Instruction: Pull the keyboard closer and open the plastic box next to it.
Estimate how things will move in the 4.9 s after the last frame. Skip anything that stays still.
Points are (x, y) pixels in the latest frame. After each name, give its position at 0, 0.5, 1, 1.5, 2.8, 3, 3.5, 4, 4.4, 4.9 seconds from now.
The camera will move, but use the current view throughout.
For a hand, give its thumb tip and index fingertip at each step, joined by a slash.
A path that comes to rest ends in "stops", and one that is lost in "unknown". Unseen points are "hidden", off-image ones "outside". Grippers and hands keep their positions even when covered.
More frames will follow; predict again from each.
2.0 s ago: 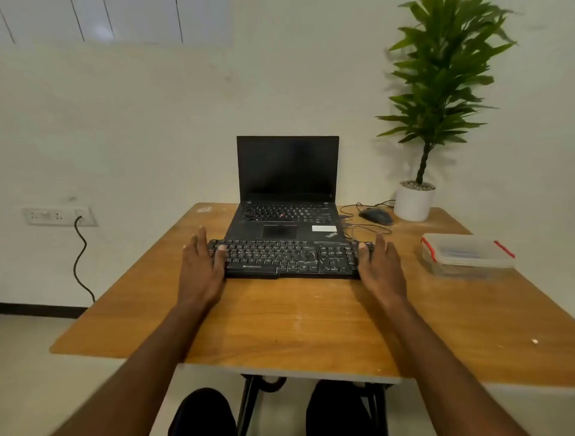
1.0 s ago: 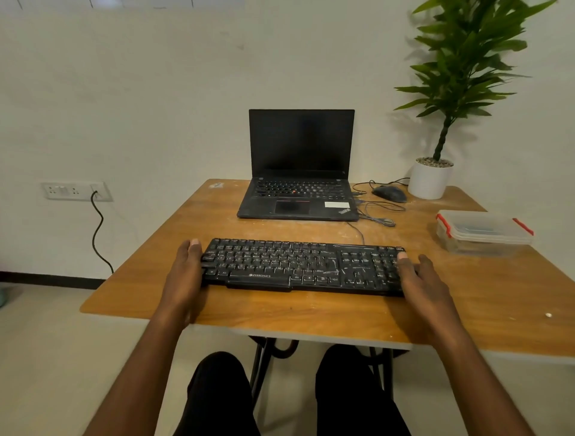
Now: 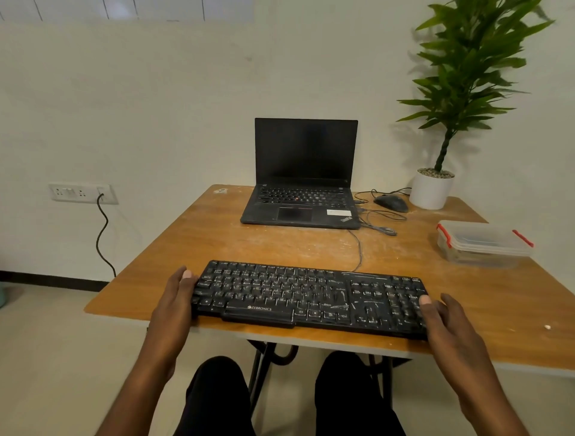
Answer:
clear plastic box with red clips: (482, 252) (482, 252) (482, 252) (482, 252) (516, 291) (527, 301) (537, 311) (541, 315) (536, 313) (534, 314)
translucent plastic lid: (484, 237) (484, 237) (484, 237) (484, 237) (518, 273) (529, 282) (539, 293) (541, 296) (537, 296) (534, 296)
left hand: (184, 268)/(187, 260) (195, 270)/(191, 259) (264, 237)/(246, 221) (415, 206)/(394, 191) (498, 237)/(474, 241) (500, 247)/(477, 246) (519, 257)/(490, 255) (510, 266)/(485, 257) (510, 263)/(482, 257) (505, 263)/(478, 252)
right hand: (428, 292)/(440, 286) (429, 293)/(440, 283) (430, 268)/(435, 259) (482, 218)/(497, 211) outside/(552, 273) outside/(562, 280) outside outside outside outside

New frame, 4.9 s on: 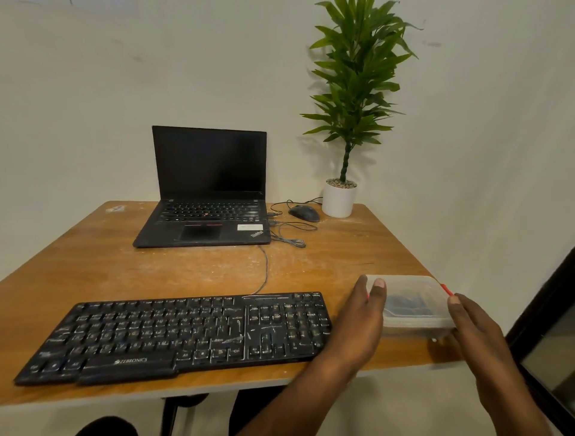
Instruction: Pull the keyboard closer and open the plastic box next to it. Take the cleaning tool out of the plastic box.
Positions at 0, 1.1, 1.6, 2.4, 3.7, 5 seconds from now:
translucent plastic lid: (409, 299) (407, 298) (407, 297) (383, 254) (372, 261) (372, 261)
black cleaning brush tool: hidden hidden hidden (400, 312) (407, 311) (396, 272)
left hand: (380, 274)/(364, 263) (360, 304)/(359, 292) (355, 298)/(361, 286) (358, 245)/(350, 246) (408, 312)/(398, 282) (391, 283)/(384, 226)
right hand: (457, 294)/(448, 288) (459, 298)/(451, 291) (457, 290)/(448, 292) (429, 259)/(423, 263) (431, 290)/(435, 284) (400, 259)/(405, 250)

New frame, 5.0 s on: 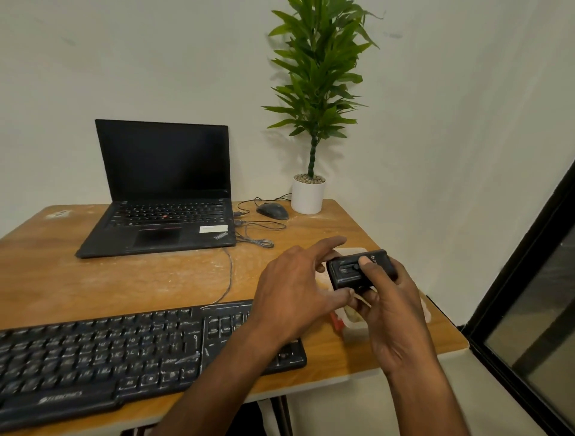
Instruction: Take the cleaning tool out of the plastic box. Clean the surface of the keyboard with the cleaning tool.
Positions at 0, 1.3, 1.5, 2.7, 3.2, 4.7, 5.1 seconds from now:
black cleaning brush tool: (361, 271) (143, 298) (102, 302) outside (1, 345) (30, 322) outside
left hand: (354, 286)/(346, 225) (118, 342)/(95, 296) (18, 343)/(12, 303) outside outside outside/(5, 317) outside
right hand: (363, 259)/(369, 249) (92, 324)/(95, 315) (31, 336)/(51, 319) outside outside outside outside

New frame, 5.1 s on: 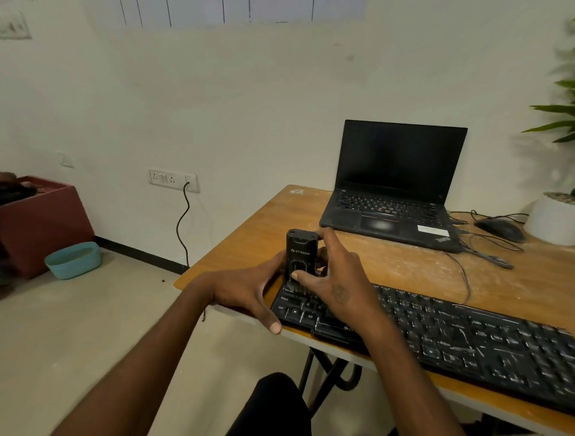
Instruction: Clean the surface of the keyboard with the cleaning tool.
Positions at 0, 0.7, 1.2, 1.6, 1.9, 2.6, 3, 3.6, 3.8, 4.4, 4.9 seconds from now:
black cleaning brush tool: (301, 256) (324, 255) (316, 250) (296, 246) (332, 251) (332, 250) (315, 248) (312, 258) (324, 259) (310, 260) (322, 264)
right hand: (293, 270)/(307, 236) (316, 271)/(328, 236) (310, 265)/(320, 231) (291, 256)/(302, 226) (323, 263)/(337, 230) (323, 263)/(333, 231) (309, 263)/(313, 233) (307, 273)/(310, 240) (315, 275)/(323, 240) (305, 275)/(313, 239) (316, 279)/(324, 244)

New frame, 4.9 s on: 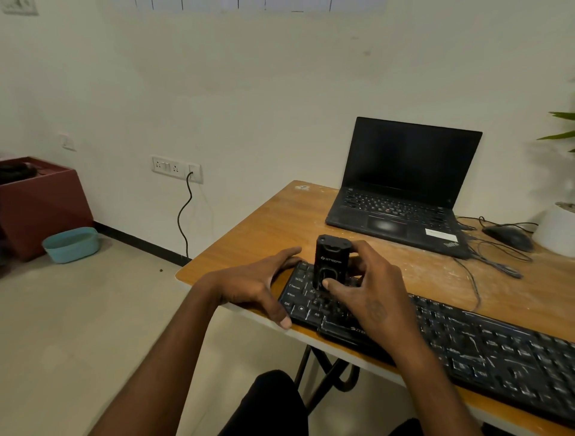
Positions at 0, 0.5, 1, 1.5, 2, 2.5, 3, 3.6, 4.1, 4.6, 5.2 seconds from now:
black cleaning brush tool: (332, 263) (335, 269) (320, 272) (324, 282) (330, 286) (328, 271) (333, 266) (325, 258) (338, 256) (351, 251) (356, 249)
right hand: (325, 279)/(335, 243) (329, 287)/(339, 247) (315, 291)/(323, 251) (319, 302)/(326, 261) (324, 309)/(332, 269) (323, 287)/(333, 250) (327, 280)/(338, 246) (320, 271)/(331, 239) (332, 268)/(343, 234) (345, 265)/(359, 232) (349, 261)/(362, 231)

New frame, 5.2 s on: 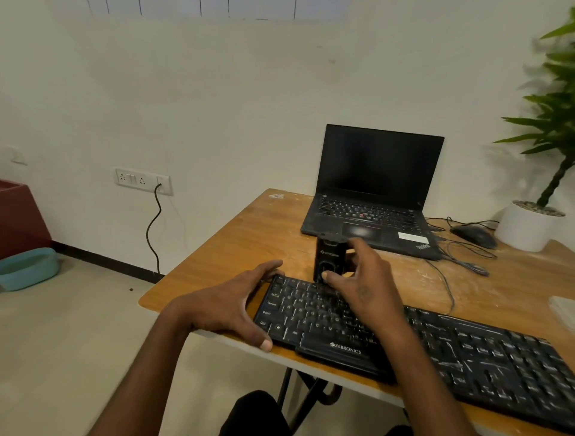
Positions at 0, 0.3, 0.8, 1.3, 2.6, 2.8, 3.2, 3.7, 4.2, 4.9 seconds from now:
black cleaning brush tool: (331, 260) (281, 254) (332, 264) (355, 270) (313, 281) (354, 289) (326, 290) (326, 294) (326, 296) (336, 295)
right hand: (325, 273)/(336, 240) (276, 264)/(287, 232) (327, 275)/(335, 240) (348, 284)/(359, 256) (311, 299)/(319, 265) (346, 305)/(357, 279) (319, 306)/(328, 274) (323, 312)/(329, 275) (319, 315)/(322, 280) (326, 318)/(330, 286)

